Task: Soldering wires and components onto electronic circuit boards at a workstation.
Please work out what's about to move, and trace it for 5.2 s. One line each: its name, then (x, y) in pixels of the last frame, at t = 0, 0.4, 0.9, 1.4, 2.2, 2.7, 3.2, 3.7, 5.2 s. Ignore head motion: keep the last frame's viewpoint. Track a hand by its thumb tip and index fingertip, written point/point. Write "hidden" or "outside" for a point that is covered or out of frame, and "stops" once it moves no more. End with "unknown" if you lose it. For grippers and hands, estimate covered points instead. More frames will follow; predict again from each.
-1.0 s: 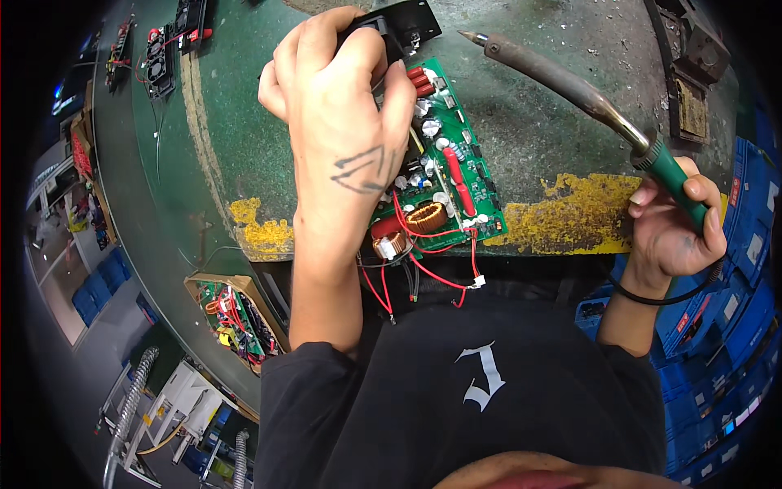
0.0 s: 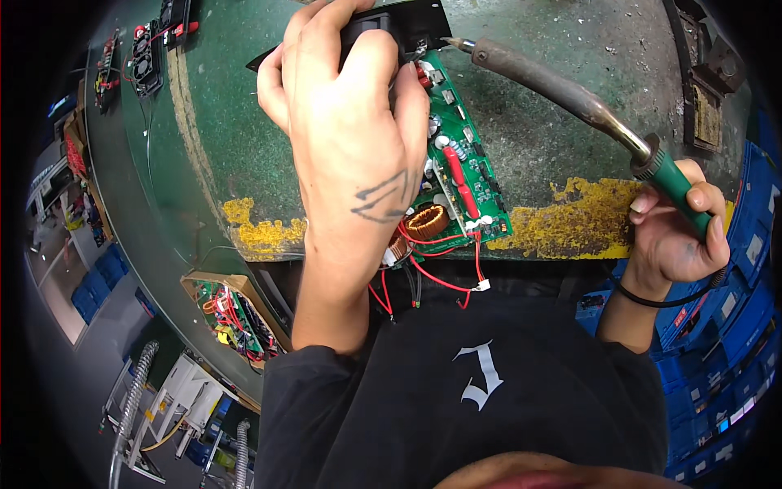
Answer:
green-handled soldering iron: (601, 117) (585, 117) (583, 117) (582, 118) (581, 117) (581, 116) (580, 117) (580, 117) (637, 129)
right hand: (724, 230)/(694, 191) (716, 222)/(679, 184) (714, 219)/(676, 184) (713, 220)/(675, 183) (713, 218)/(675, 183) (714, 217)/(676, 181) (710, 215)/(673, 189) (709, 213)/(673, 187) (718, 250)/(703, 214)

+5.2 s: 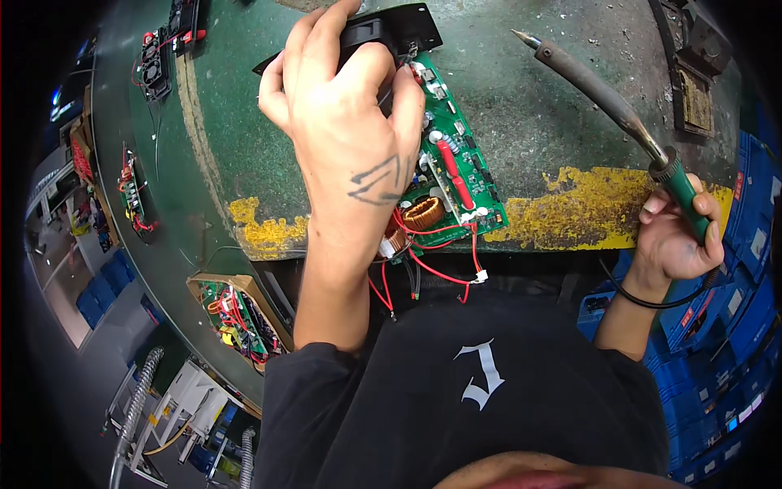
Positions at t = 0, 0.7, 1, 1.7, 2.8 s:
green-handled soldering iron: (628, 119) (635, 127) (641, 124) (636, 149) (643, 127)
left hand: (413, 80)/(395, 77) (405, 76)/(386, 74) (406, 71)/(387, 69) (390, 86)/(378, 88) (364, 103)/(335, 89)
right hand: (718, 234)/(699, 197) (711, 237)/(694, 199) (711, 233)/(695, 192) (713, 253)/(697, 227) (715, 232)/(699, 196)

